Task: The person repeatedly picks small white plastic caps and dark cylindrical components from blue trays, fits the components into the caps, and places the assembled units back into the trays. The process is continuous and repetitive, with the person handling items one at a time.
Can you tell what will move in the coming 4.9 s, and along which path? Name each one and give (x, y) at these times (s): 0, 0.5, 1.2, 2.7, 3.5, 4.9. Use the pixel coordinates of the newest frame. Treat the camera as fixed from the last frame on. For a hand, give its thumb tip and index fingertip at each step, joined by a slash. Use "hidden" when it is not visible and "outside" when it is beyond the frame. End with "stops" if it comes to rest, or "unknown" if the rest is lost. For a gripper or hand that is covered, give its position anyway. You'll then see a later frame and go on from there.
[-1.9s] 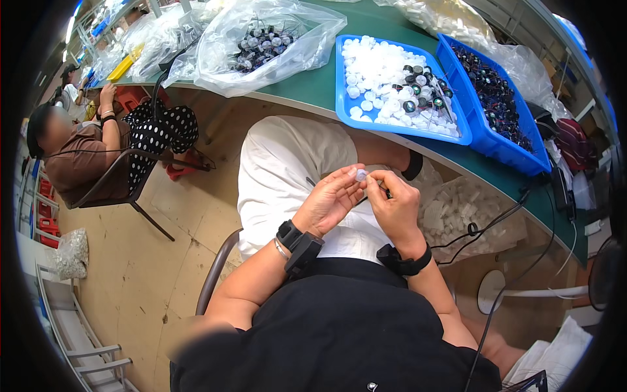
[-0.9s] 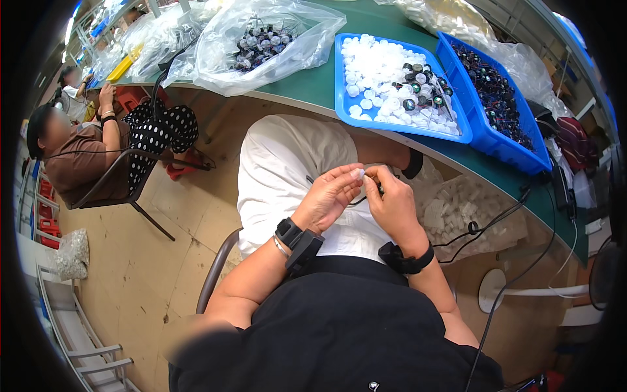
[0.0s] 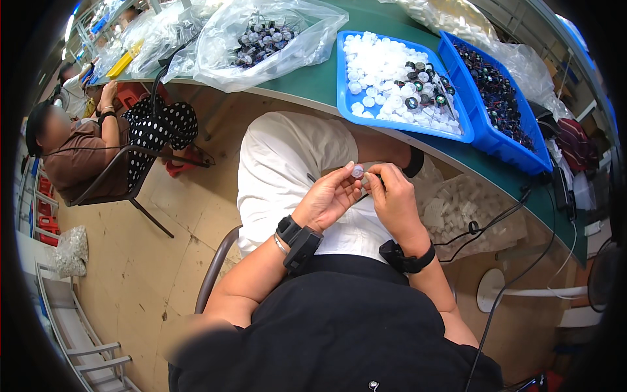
white plastic cap: (358, 171) (358, 172) (361, 173) (368, 176) stops
dark cylindrical component: (380, 182) (378, 186) (378, 186) hidden (368, 174) (363, 172)
left hand: (348, 163)/(359, 168) (349, 165)/(359, 169) (353, 169)/(362, 171) (368, 183)/(368, 172) stops

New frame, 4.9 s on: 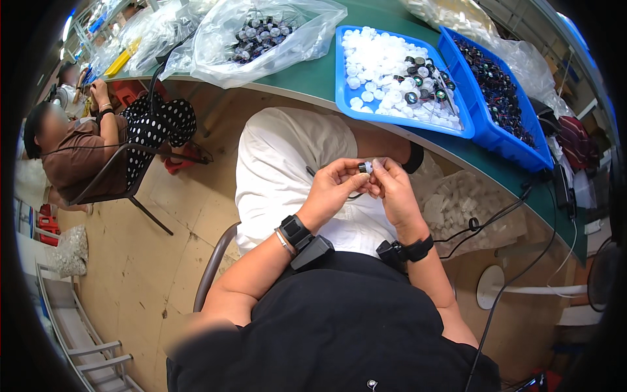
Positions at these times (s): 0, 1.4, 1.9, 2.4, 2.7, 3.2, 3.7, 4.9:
clear plastic bag of assembled parts: (262, 37) (262, 37) (262, 37) (262, 37) (266, 39) (263, 43) (260, 21) (289, 22)
left hand: (363, 175)/(365, 164) (354, 162)/(372, 173) (362, 141)/(372, 145) (308, 36)/(291, 16) (307, 68)/(308, 67) (240, 20)/(229, 9) outside/(212, 5) (253, 14)/(255, 25)
right hand: (376, 161)/(371, 170) (360, 177)/(365, 161) (375, 161)/(383, 139) (413, 101)/(419, 97) (412, 102)/(418, 88) (353, 62)/(340, 36) (302, 8)/(306, 7) (323, 73)/(320, 63)

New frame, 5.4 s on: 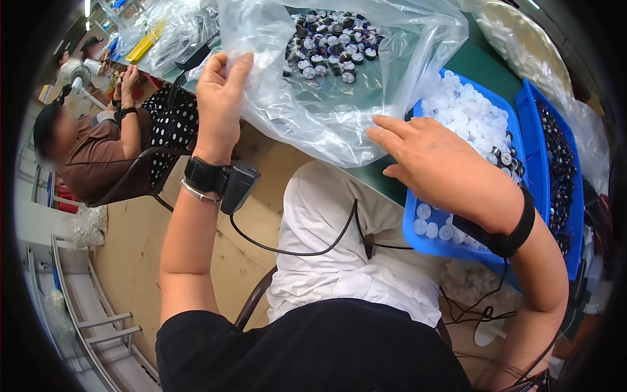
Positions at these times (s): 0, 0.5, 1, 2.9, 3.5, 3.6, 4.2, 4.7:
dark cylindrical component: hidden hidden hidden (433, 277) (430, 282) (430, 285) (427, 289) (425, 286)
left hand: (249, 58)/(246, 53) (389, 166)/(394, 147) (451, 197)/(454, 178) (415, 272)/(420, 262) (396, 256)/(405, 241) (395, 256)/(405, 243) (388, 246)/(401, 250) (391, 250)/(407, 256)
right hand: (397, 171)/(387, 145) outside unknown

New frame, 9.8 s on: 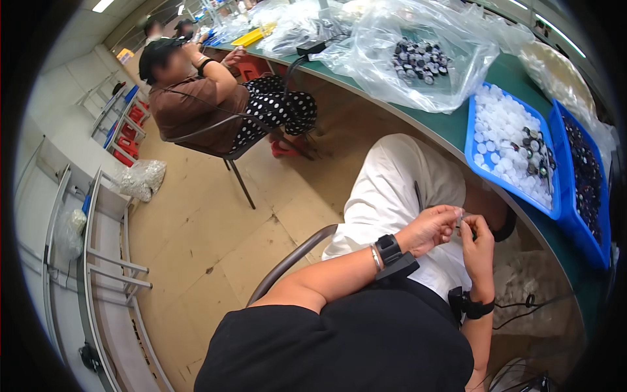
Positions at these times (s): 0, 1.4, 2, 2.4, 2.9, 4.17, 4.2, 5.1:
left hand: (458, 210)/(462, 214) (455, 212)/(461, 222) (456, 212)/(457, 221) (461, 218)/(463, 222) (467, 226)/(468, 222) (466, 234)/(463, 222) (466, 234)/(464, 220) (463, 228)/(467, 219)
right hand: (465, 223)/(465, 224) (460, 229)/(457, 232) (460, 225)/(457, 228) (463, 224)/(459, 223) (467, 225)/(467, 220) (473, 221)/(472, 222) (474, 220)/(473, 222) (475, 217)/(477, 216)

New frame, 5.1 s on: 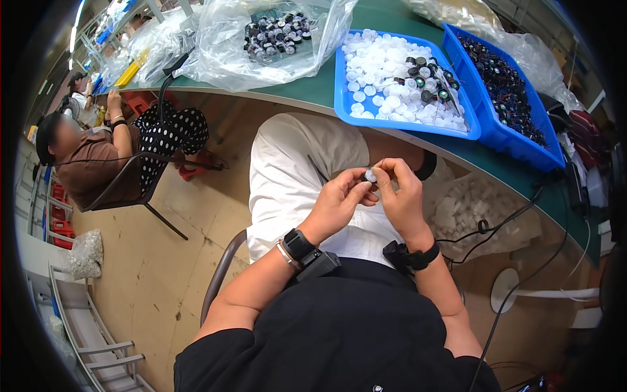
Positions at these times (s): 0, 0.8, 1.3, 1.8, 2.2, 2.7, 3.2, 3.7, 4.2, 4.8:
white plastic cap: (370, 175) (373, 177) (371, 177) (365, 171) (365, 174) (376, 155) hidden hidden hidden hidden
dark cylindrical component: hidden hidden hidden hidden hidden hidden hidden hidden (425, 76) (417, 113)
left hand: (368, 185)/(372, 174) (366, 185)/(368, 173) (367, 184)/(370, 175) (353, 170)/(367, 179) (357, 170)/(371, 181) (361, 147)/(376, 151) (372, 74)/(370, 63) (389, 100)/(387, 89) (369, 92)/(369, 89) (381, 121)/(386, 119)
right hand: (378, 170)/(379, 168) (376, 171)/(372, 175) (375, 172)/(374, 176) (364, 179)/(362, 166) (362, 185)/(369, 173) (369, 168)/(378, 145) (428, 97)/(434, 95) (421, 101)/(430, 97) (429, 70)/(420, 70) (424, 98)/(414, 72)

